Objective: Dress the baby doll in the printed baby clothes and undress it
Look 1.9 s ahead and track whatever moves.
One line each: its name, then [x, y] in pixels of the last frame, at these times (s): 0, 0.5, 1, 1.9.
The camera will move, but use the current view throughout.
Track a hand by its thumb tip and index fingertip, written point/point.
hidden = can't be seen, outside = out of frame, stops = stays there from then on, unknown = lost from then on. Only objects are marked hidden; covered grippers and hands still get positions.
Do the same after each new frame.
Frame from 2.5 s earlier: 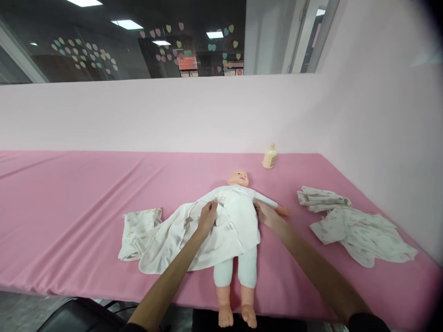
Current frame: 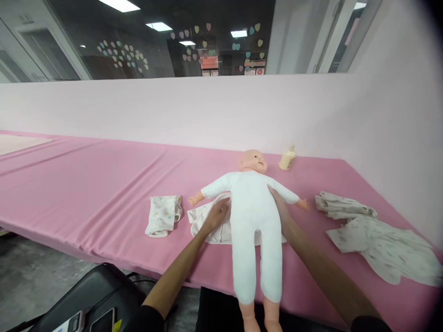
baby doll: hidden [247, 217] [254, 216] [259, 218]
left hand: [231, 205]/[233, 198] [234, 195]/[238, 195] [241, 192]/[237, 192] [223, 207]/[221, 206]

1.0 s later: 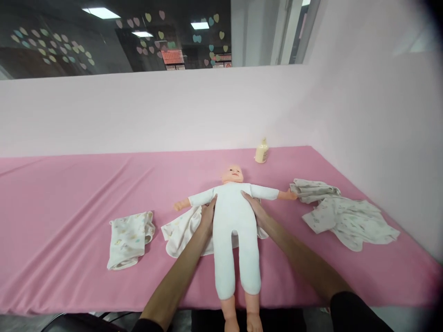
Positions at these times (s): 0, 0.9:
white printed baby shirt: [201, 232] [212, 232]
left hand: [217, 196]/[215, 195] [201, 216]/[199, 214]

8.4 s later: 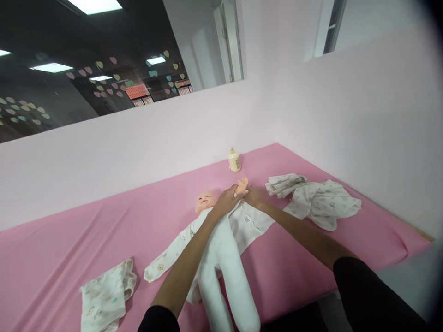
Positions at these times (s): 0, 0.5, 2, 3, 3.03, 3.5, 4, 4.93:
white printed baby shirt: [235, 229] [234, 226] [218, 235] [221, 244] [221, 244] [220, 240] [221, 241] [217, 237]
left hand: [245, 192]/[240, 196] [249, 200]/[243, 203] [197, 269]/[201, 268] [201, 218]/[197, 224] [200, 218]/[198, 225] [203, 206]/[205, 211] [208, 214]/[204, 214] [203, 210]/[203, 210]

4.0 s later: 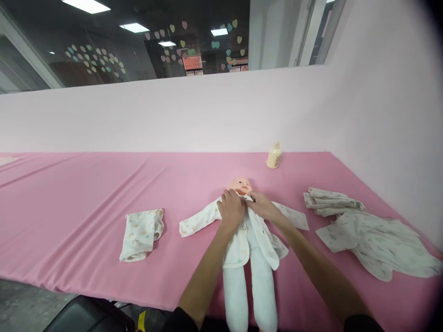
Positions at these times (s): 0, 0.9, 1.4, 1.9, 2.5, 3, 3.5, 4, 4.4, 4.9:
left hand: [239, 199]/[234, 197] [235, 192]/[234, 193] [239, 195]/[240, 193] [238, 195]/[240, 191] [239, 198]/[242, 197] [238, 198]/[241, 198] [240, 196]/[245, 200] [239, 194]/[240, 201] [238, 194]/[240, 201] [239, 194]/[241, 197]

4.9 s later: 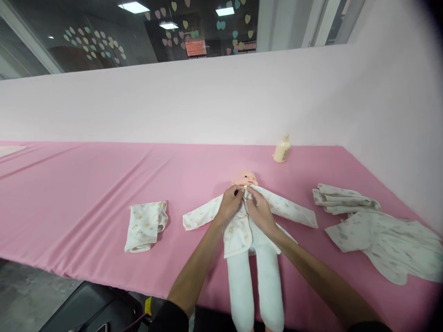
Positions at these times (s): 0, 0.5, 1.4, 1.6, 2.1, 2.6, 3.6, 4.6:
left hand: [245, 189]/[247, 192] [243, 200]/[242, 196] [238, 204]/[240, 206] [237, 202]/[240, 198] [230, 207]/[239, 194] [234, 203]/[239, 197] [236, 206]/[235, 203] [226, 205]/[227, 200]
right hand: [250, 201]/[245, 187] [252, 208]/[250, 198] [254, 206]/[251, 211] [256, 203]/[255, 211] [257, 202]/[257, 210] [256, 203]/[254, 209] stops

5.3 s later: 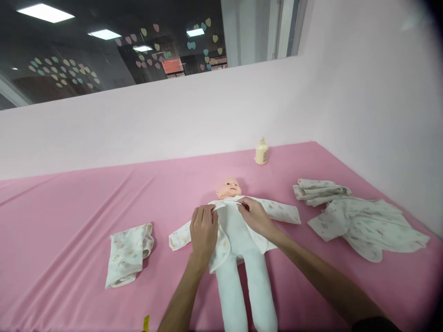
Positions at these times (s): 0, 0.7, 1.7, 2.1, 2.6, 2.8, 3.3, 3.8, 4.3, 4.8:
left hand: [212, 212]/[214, 209] [231, 215]/[233, 216] [231, 214]/[231, 214] [229, 216]/[232, 210] [231, 216]/[234, 218] [232, 216]/[233, 218] [232, 219]/[236, 218] [229, 216]/[231, 221] [229, 214]/[232, 218] [227, 213]/[232, 215]
right hand: [241, 205]/[238, 211] [237, 208]/[236, 216] [234, 213]/[231, 208] [238, 223]/[235, 217] [241, 216]/[239, 221] [239, 214]/[238, 222] [234, 215]/[237, 226] [234, 227]/[227, 213] [233, 229]/[227, 213] [237, 229]/[228, 213]

